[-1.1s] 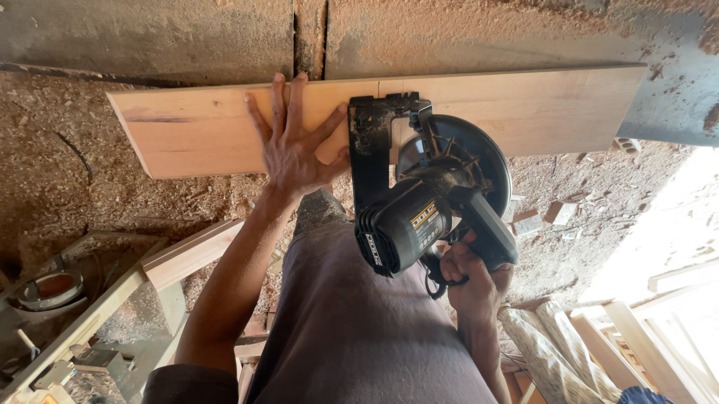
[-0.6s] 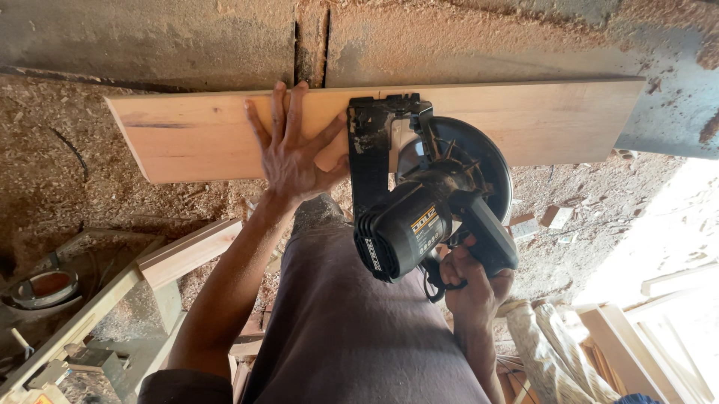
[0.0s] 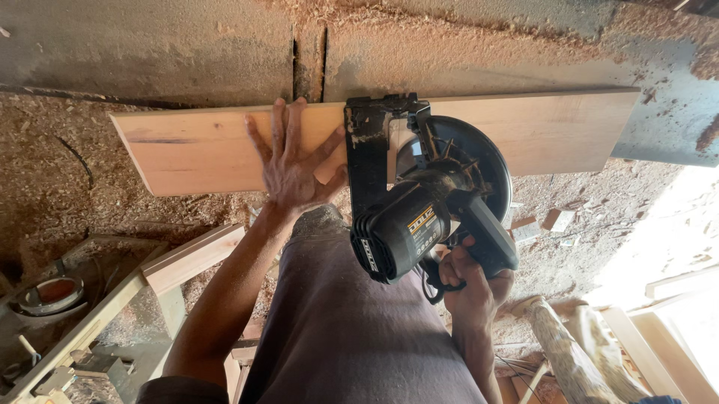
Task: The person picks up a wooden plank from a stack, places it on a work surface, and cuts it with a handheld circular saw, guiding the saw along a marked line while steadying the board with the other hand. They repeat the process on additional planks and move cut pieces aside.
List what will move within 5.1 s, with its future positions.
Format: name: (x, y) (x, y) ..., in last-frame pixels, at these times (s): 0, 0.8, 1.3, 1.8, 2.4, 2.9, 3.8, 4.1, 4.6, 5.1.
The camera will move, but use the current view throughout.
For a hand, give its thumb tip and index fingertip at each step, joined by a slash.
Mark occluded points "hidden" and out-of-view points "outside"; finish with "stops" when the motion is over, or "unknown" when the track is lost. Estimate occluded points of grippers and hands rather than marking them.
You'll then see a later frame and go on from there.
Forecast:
black handheld circular saw: (427, 195) (428, 178) (429, 166) (430, 150) (436, 91) (438, 92) (434, 124) (479, 231) (414, 369) outside
long light wooden plank: (376, 144) (375, 146) (376, 149) (378, 151) (380, 146) (382, 125) (402, 107) (388, 106) (398, 86) (369, 106)
left hand: (351, 166)/(341, 129) (346, 169)/(340, 131) (347, 166)/(342, 130) (345, 164)/(342, 130) (345, 166)/(340, 127) (341, 162)/(342, 124) (319, 132)/(311, 93) (315, 129)/(313, 89) (309, 191)/(328, 112) (288, 196)/(330, 153)
right hand: (460, 253)/(473, 241) (463, 234)/(476, 222) (468, 222)/(475, 212) (470, 212)/(480, 199) (478, 155)/(493, 139) (480, 134)/(497, 120) (475, 154)/(502, 126) (465, 283)/(484, 259) (398, 357)/(420, 355) (291, 396)/(305, 399)

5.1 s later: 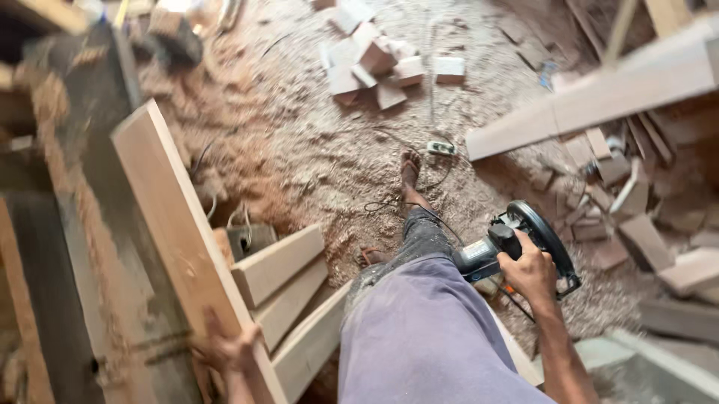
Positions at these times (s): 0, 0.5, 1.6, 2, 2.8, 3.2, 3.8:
black handheld circular saw: (519, 249) (563, 307) (643, 352) (650, 353) (644, 260) (543, 230) (470, 224)
long light wooden plank: (202, 275) (370, 242) (508, 167) (586, 118) (580, 112) stops
left hand: (256, 326)/(210, 307) (386, 266)/(389, 241) (570, 120)/(579, 138) (620, 91)/(600, 107) (384, 216)/(383, 218) (387, 331)/(394, 333) (298, 343)/(294, 341)
right hand: (500, 253)/(515, 228) (536, 302)/(552, 277) (625, 347)/(642, 339) (622, 346)/(637, 336) (616, 271)/(620, 245) (527, 253)/(517, 221) (477, 261)/(453, 226)

